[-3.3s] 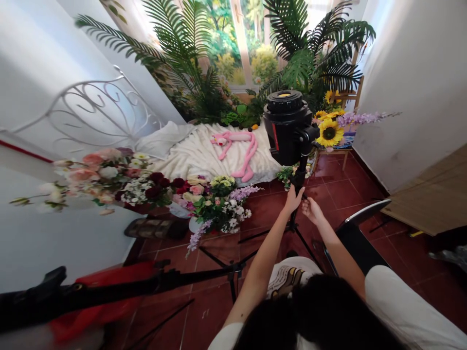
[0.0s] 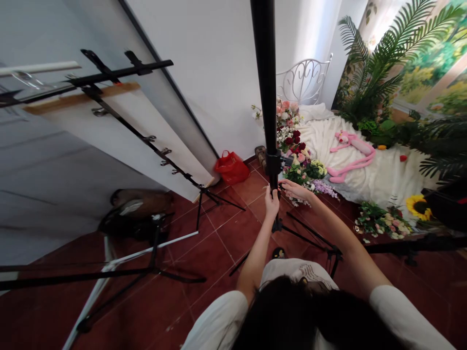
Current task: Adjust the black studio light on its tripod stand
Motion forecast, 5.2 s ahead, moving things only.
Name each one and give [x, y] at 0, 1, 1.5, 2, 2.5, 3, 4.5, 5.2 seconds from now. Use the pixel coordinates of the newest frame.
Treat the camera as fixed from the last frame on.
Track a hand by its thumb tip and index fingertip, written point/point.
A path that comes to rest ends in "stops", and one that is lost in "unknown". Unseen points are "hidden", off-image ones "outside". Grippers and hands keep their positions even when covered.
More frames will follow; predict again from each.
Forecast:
black studio light with red stripe on tripod stand: [449, 209] [449, 209] [449, 209] [449, 209] [449, 209] [449, 209] [449, 209] [465, 195]
black dome lamp on tripod stand: [269, 107] [269, 105] [267, 91] [266, 88] [266, 89] [267, 87] [279, 179] [279, 179]
left hand: [274, 188]/[278, 189] [274, 188]/[278, 189] [280, 191]/[271, 181] [277, 191]/[274, 185] [276, 192]/[275, 189] [277, 191]/[275, 187] [358, 228]/[358, 226] [412, 248]/[406, 246]
right hand: [279, 186]/[279, 188] [276, 180]/[276, 168] [260, 179]/[263, 176] [267, 194]/[269, 185] [282, 187]/[282, 188] [280, 181]/[280, 182] [382, 242]/[378, 256] [413, 260]/[406, 273]

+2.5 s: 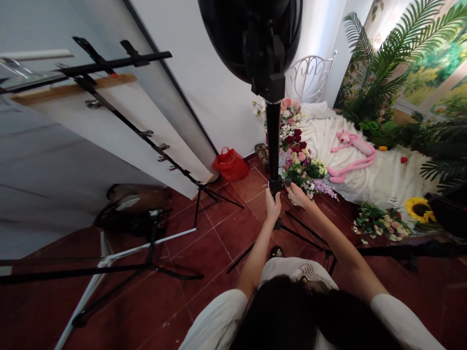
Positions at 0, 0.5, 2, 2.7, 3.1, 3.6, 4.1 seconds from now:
black studio light with red stripe on tripod stand: [451, 214] [451, 214] [451, 214] outside outside outside outside
black dome lamp on tripod stand: [270, 86] [272, 85] [281, 180] stops
left hand: [277, 192]/[275, 189] [278, 191]/[276, 188] [359, 231]/[359, 228] [412, 252]/[407, 250] [412, 253]/[408, 250] [410, 253]/[410, 250] [403, 250]/[409, 245]
right hand: [283, 187]/[283, 188] [281, 181]/[281, 182] [383, 246]/[378, 259] [414, 265]/[406, 278] [405, 258]/[409, 276] [407, 253]/[424, 258] [405, 233]/[411, 241]

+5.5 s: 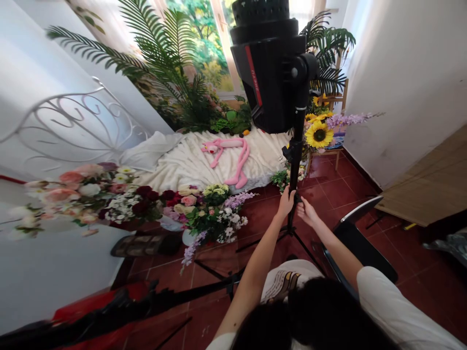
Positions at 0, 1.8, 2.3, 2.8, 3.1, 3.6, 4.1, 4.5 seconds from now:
black studio light with red stripe on tripod stand: [276, 83] [266, 216] stops
black dome lamp on tripod stand: [95, 321] outside outside outside outside outside hidden hidden
left hand: [294, 189]/[294, 187] [147, 306]/[150, 294] [151, 301]/[151, 292] [150, 302]/[150, 292] [150, 302]/[150, 292] [155, 300]/[148, 292] [151, 291]/[144, 290] [139, 282]/[144, 297]
right hand: [298, 195]/[303, 206] [180, 267]/[182, 267] unknown

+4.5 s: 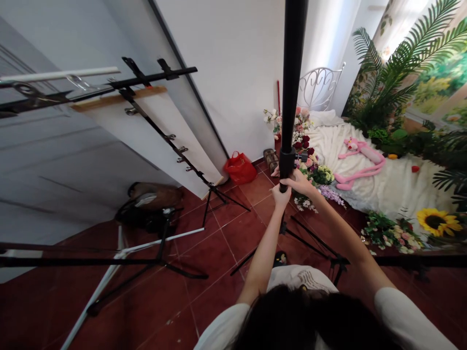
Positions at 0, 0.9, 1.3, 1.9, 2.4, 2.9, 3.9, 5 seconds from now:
black studio light with red stripe on tripod stand: [431, 261] [431, 261] [431, 261] [431, 261] [431, 261] outside outside outside
black dome lamp on tripod stand: [290, 92] [285, 102] [286, 104] [283, 176] stops
left hand: [291, 183]/[286, 191] [291, 181]/[287, 190] [292, 181]/[288, 189] [305, 224]/[297, 219] [405, 246]/[397, 228] [454, 272]/[428, 264] [446, 271]/[424, 262] unknown
right hand: [277, 178]/[275, 176] [286, 185]/[290, 183] [282, 186]/[288, 187] [321, 217]/[322, 219] [394, 263]/[382, 260] [424, 276]/[418, 288] [463, 259]/outside [428, 246]/[440, 248]

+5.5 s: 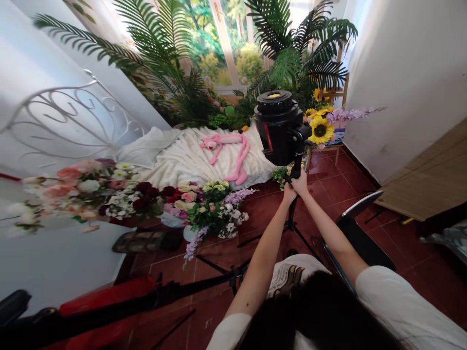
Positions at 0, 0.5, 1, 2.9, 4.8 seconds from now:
black studio light with red stripe on tripod stand: [282, 132] [283, 133] [282, 134] [274, 159] [274, 159]
black dome lamp on tripod stand: [80, 321] [80, 321] [80, 321] outside outside
left hand: [303, 181]/[299, 176] [304, 181]/[300, 181] [304, 182]/[300, 184] [139, 300]/[159, 283] unknown
right hand: [288, 178]/[290, 171] [297, 193]/[302, 185] [301, 189]/[305, 201] [180, 256]/[183, 259] outside

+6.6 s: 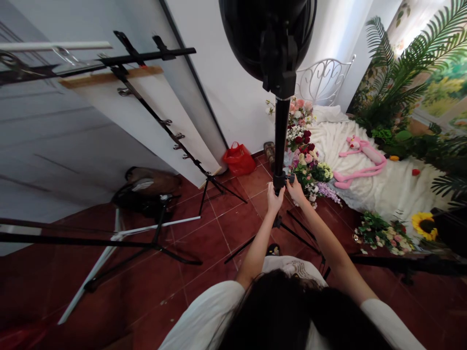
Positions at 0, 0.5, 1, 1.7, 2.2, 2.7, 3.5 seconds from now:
black studio light with red stripe on tripod stand: [452, 233] [452, 233] [452, 233] outside outside outside outside
black dome lamp on tripod stand: [281, 86] [281, 86] [364, 194] stops
left hand: [283, 186]/[281, 185] [283, 187]/[280, 184] [321, 223]/[316, 219] [429, 279]/[420, 273] [430, 279]/[418, 273] [430, 279]/[422, 271] [417, 270]/[419, 263]
right hand: [285, 180]/[285, 179] [286, 177]/[288, 178] [338, 228]/[334, 232] [416, 278]/[402, 284] [401, 268]/[400, 287] [416, 275]/[429, 280] [434, 245]/[440, 251]

